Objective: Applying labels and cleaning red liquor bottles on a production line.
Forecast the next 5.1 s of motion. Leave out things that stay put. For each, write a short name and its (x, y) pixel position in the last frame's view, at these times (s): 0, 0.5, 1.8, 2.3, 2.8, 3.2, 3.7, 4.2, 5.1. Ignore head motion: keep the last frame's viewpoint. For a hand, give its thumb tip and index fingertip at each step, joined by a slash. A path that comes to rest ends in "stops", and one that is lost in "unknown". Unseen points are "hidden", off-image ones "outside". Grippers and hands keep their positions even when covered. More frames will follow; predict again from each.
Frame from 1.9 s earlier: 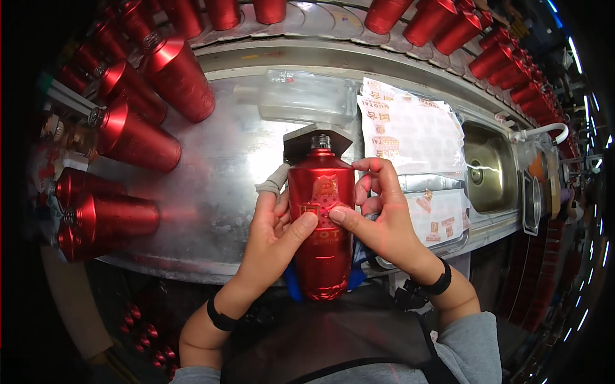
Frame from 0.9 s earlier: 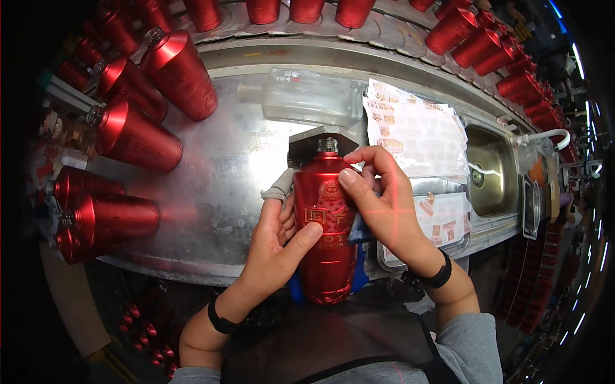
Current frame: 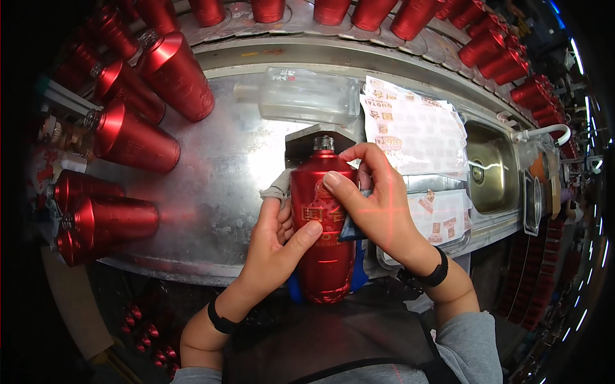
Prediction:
small blue squeegee card: (353, 226) (357, 234) stops
left hand: (318, 225)/(296, 177) (321, 234)/(293, 176) (316, 200)/(296, 158) (318, 205)/(296, 158) (318, 197)/(299, 157) (320, 190)/(301, 156) (315, 189)/(305, 155) (322, 185)/(313, 154) (323, 182)/(316, 155)
right hand: (326, 180)/(348, 160) (329, 201)/(347, 165) (330, 202)/(346, 168) (328, 201)/(343, 166) (329, 197)/(346, 166) (332, 194)/(345, 166) (333, 198)/(345, 167) (332, 204)/(343, 168) unknown

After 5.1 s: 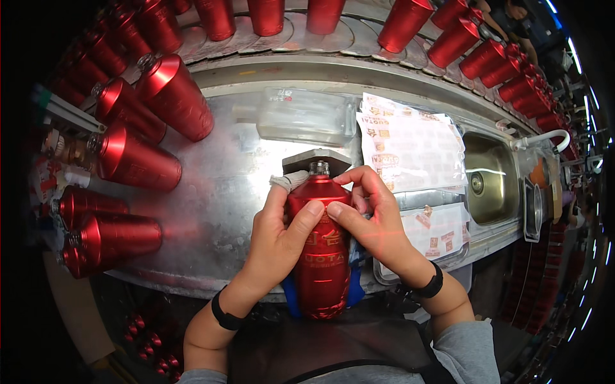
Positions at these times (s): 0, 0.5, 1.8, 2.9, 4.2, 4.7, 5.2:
left hand: (316, 202)/(310, 175) (307, 201)/(304, 174) (320, 205)/(308, 175) (311, 240)/(296, 196) (315, 236)/(295, 189) (302, 226)/(294, 191) (309, 227)/(300, 192)

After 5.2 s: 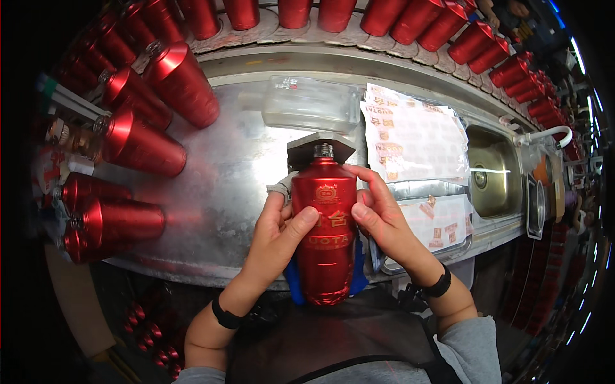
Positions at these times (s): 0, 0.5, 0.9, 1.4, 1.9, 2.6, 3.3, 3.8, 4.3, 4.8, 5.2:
left hand: (313, 210)/(304, 177) (326, 215)/(294, 170) (332, 216)/(293, 169) (306, 208)/(294, 173) (316, 214)/(295, 173) (310, 206)/(298, 173) (325, 204)/(294, 167) (320, 197)/(303, 161) (306, 201)/(295, 166) (328, 194)/(302, 158) (311, 199)/(290, 165)
right hand: (347, 209)/(348, 168) (350, 207)/(344, 169) (338, 219)/(346, 168) (342, 218)/(348, 166) (336, 222)/(357, 166) (330, 208)/(350, 167) (340, 209)/(348, 167) (338, 199)/(347, 170) (343, 218)/(350, 168) (339, 216)/(348, 167) (344, 207)/(349, 164)

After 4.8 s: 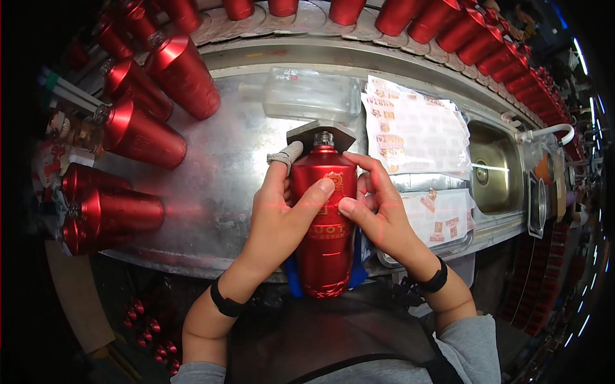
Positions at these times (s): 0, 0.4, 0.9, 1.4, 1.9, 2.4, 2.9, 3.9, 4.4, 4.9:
small blue squeegee card: hidden hidden hidden hidden hidden hidden (383, 205) (338, 240) (322, 192) (345, 247)
left hand: (327, 182)/(301, 147) (310, 188)/(290, 155) (322, 210)/(294, 164) (306, 219)/(288, 175) (308, 224)/(290, 178) (313, 224)/(293, 176) (325, 236)/(300, 181) (310, 234)/(299, 184) (290, 213)/(299, 182) (304, 216)/(301, 184)
right hand: (338, 206)/(348, 156) (343, 197)/(348, 154) (346, 202)/(353, 155) (347, 223)/(354, 168) (353, 214)/(348, 173) (344, 226)/(351, 171) (377, 207)/(392, 170) (351, 253)/(337, 236) (321, 192)/(315, 184) (344, 261)/(346, 249)

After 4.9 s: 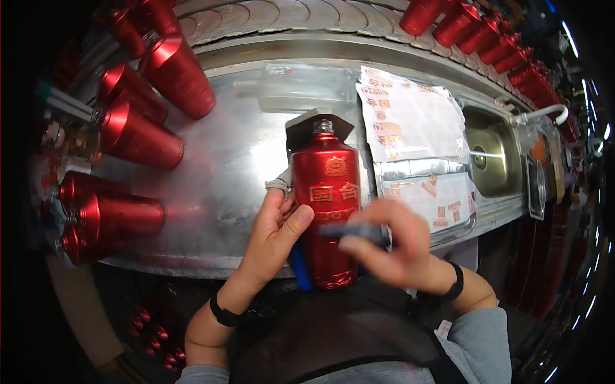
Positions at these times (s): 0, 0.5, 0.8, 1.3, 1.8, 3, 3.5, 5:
small blue squeegee card: (354, 233) (382, 190) (380, 186) (379, 196) (369, 214) (379, 207) (360, 205) (441, 206)
left hand: (310, 204)/(304, 174) (319, 211)/(299, 170) (316, 210)/(291, 164) (348, 218)/(340, 187) (328, 248)/(325, 216) (336, 223)/(330, 195) (322, 210)/(321, 179) unknown
right hand: (353, 248)/(355, 235) (372, 185)/(382, 178) (371, 181)/(382, 173) (377, 187)/(386, 180) (371, 202)/(380, 192) (373, 197)/(382, 185) (366, 220)/(369, 209) (434, 183)/(439, 174)

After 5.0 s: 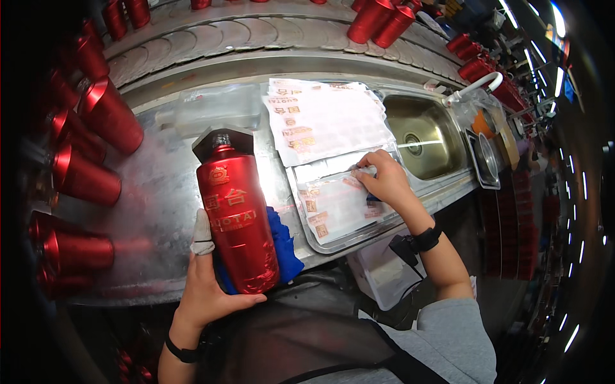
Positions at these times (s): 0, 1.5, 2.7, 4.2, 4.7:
small square gold decal: (363, 171) (243, 250) (249, 248) stops
right hand: (360, 176)/(364, 166) (259, 248)/(258, 237) (259, 264)/(279, 234) (255, 248)/(282, 232) (255, 244)/(282, 231)

